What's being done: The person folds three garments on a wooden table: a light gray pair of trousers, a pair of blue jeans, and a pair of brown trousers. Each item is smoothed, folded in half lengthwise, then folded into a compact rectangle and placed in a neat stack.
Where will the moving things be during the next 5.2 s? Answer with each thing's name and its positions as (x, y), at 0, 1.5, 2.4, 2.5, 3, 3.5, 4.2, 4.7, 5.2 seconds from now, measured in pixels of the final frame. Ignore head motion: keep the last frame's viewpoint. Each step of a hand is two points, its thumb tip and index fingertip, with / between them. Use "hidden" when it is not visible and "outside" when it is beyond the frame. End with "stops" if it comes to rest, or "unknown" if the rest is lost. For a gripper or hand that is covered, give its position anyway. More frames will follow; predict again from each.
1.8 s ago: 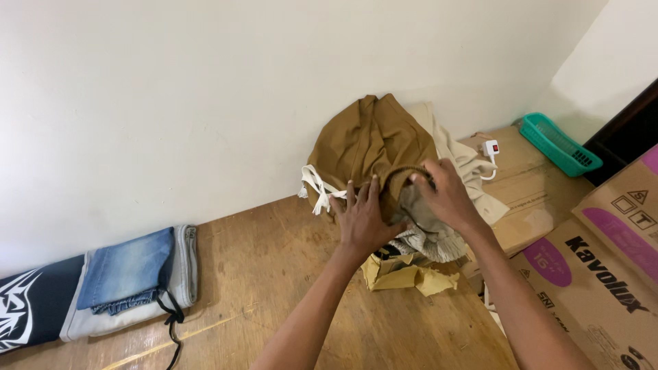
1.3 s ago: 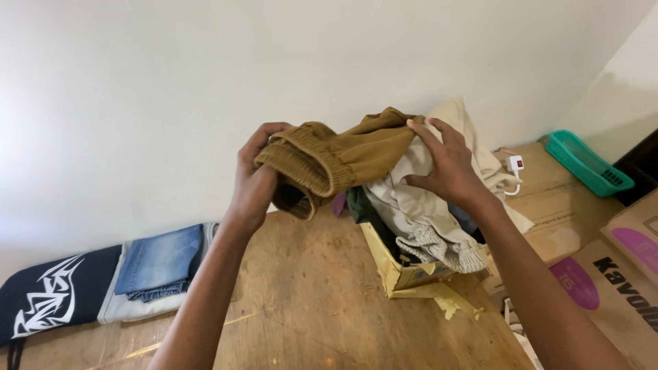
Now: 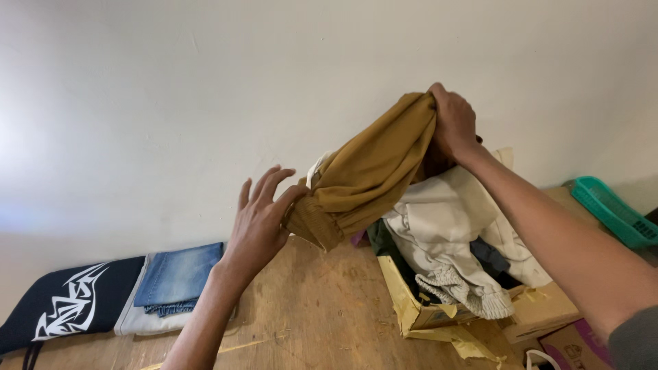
brown cargo trousers: (375, 170) (348, 101) (206, 226) (190, 232) (204, 361) (229, 365) outside outside (212, 312)
left hand: (293, 223)/(304, 190) (285, 163)/(280, 119) (102, 263)/(89, 219) (71, 271)/(73, 225) outside/(124, 334) outside outside outside/(97, 358) (52, 299)/(60, 294)
right hand: (427, 107)/(433, 100) (370, 57)/(375, 48) (241, 218)/(218, 193) (223, 228)/(198, 204) outside/(242, 324) (315, 319)/(305, 295) (342, 319)/(348, 319) (360, 325)/(360, 316) (365, 210)/(369, 209)

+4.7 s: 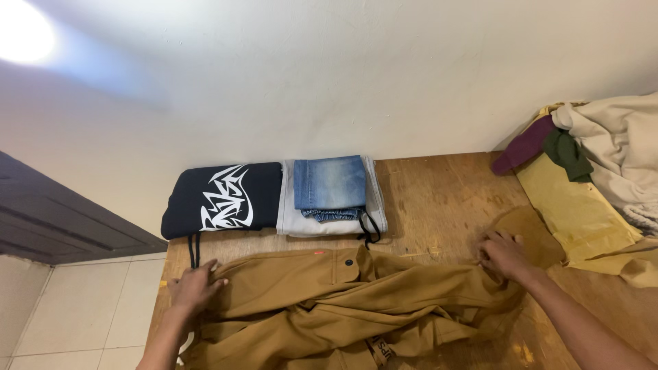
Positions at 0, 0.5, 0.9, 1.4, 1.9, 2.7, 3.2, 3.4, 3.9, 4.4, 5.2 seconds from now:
brown cargo trousers: (355, 303) (341, 230) (332, 238) (337, 243) (352, 243) (354, 241) (354, 244) (347, 248) stops
left hand: (223, 284)/(213, 263) (185, 202)/(185, 197) (217, 245)/(193, 230) (220, 278)/(219, 279) (188, 290)/(186, 286) (178, 307)/(161, 308) (155, 301)/(152, 304) (160, 311)/(146, 309) (322, 305)/(311, 272) (291, 258)/(271, 243) (373, 288)/(370, 262)
right hand: (484, 264)/(483, 256) (532, 143)/(535, 143) (489, 229)/(490, 214) (521, 283)/(522, 279) (575, 259)/(580, 256) (585, 295)/(576, 272) (586, 296)/(566, 271) (597, 311)/(566, 288) (413, 295)/(417, 263) (432, 308)/(447, 271) (433, 299)/(446, 266)

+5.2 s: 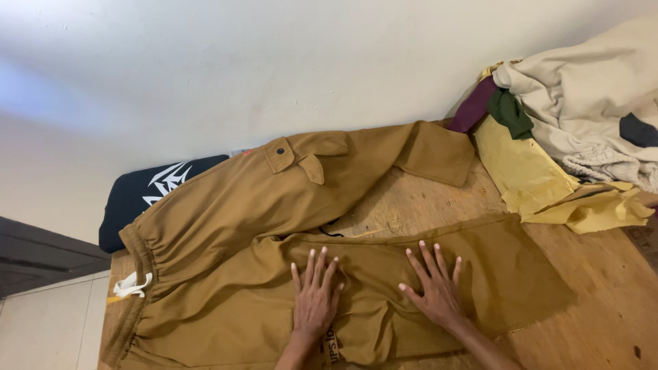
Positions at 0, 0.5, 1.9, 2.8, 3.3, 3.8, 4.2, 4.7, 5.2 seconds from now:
brown cargo trousers: (293, 242) (293, 242) (293, 242) (293, 242) (293, 242) (293, 242) (293, 242) (293, 242) (304, 228)
left hand: (339, 284)/(333, 258) (345, 293)/(333, 262) (379, 300)/(367, 268) (311, 296)/(295, 269) (211, 335)/(202, 305) (203, 330)/(192, 301) (214, 315)/(198, 288) (201, 235)/(183, 217) (194, 234)/(184, 213)
right hand: (402, 286)/(412, 251) (469, 254)/(479, 224) (482, 256)/(486, 225) (394, 281)/(400, 250) (417, 268)/(432, 240) (398, 278)/(410, 245) (404, 279)/(411, 249) (425, 182)/(427, 152) (444, 141)/(446, 134)

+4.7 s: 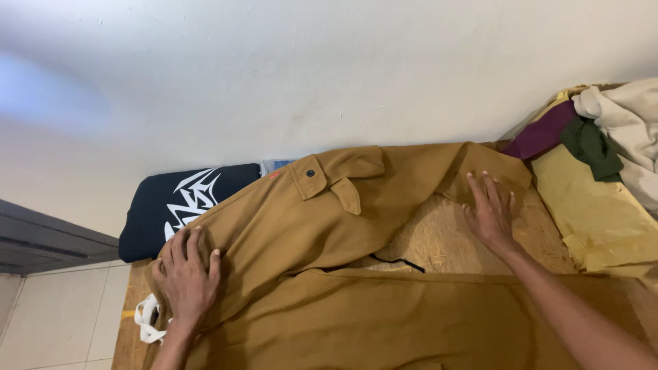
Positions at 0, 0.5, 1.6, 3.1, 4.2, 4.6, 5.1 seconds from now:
brown cargo trousers: (329, 262) (330, 257) (337, 271) (359, 341) (340, 276) (338, 272) (334, 262)
left hand: (215, 253)/(196, 231) (207, 249)/(197, 225) (198, 313)/(191, 300) (199, 340)/(193, 310) (124, 356)/(139, 322) (139, 365)/(150, 348) (163, 319)/(152, 312)
right hand: (466, 208)/(472, 175) (489, 162)/(493, 154) (524, 228)/(537, 222) (550, 307)/(545, 282) (591, 318)/(591, 305) (595, 323)/(592, 312) (590, 309)/(582, 303)

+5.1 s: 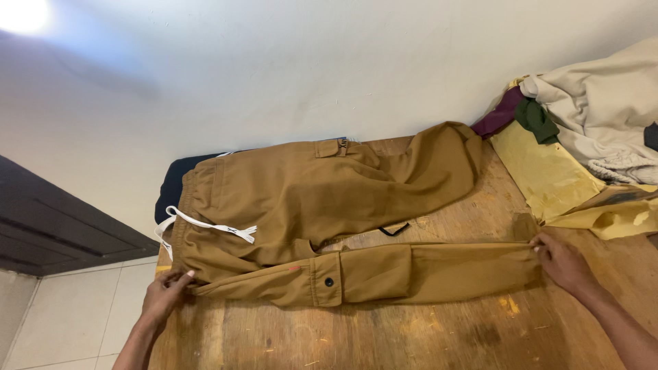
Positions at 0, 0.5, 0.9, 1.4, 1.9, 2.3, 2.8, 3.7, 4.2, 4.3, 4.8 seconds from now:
left hand: (193, 275)/(181, 274) (236, 256)/(246, 224) (133, 280)/(136, 270) (171, 264)/(173, 272) (165, 277)/(135, 271) (252, 316)/(242, 268) (287, 279)/(275, 259) (419, 277)/(408, 246) (424, 274)/(415, 243) stops
right hand: (539, 248)/(534, 245) (527, 241)/(528, 235) (528, 268)/(531, 254) (538, 241)/(540, 236) (549, 304)/(539, 283) (547, 297)/(518, 263) (498, 302)/(499, 260) (467, 272)/(474, 245) (481, 262)/(487, 236) (493, 260)/(501, 232) (473, 277)/(477, 249)

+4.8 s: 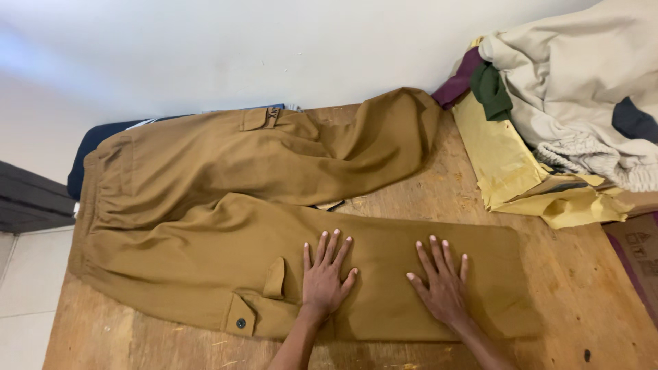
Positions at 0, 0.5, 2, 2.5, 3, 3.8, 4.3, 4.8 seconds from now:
left hand: (355, 271)/(347, 237) (355, 275)/(346, 240) (161, 288)/(137, 263) (154, 183)/(135, 156) (143, 159)/(144, 152) (208, 163)/(201, 138) (146, 165)/(138, 139) (132, 151)/(126, 150)
right hand: (413, 275)/(423, 245) (409, 269)/(430, 239) (374, 261)/(393, 233) (387, 155)/(396, 133) (431, 120)/(437, 101) (397, 162)/(400, 144) (444, 143)/(436, 120) (453, 132)/(455, 122)

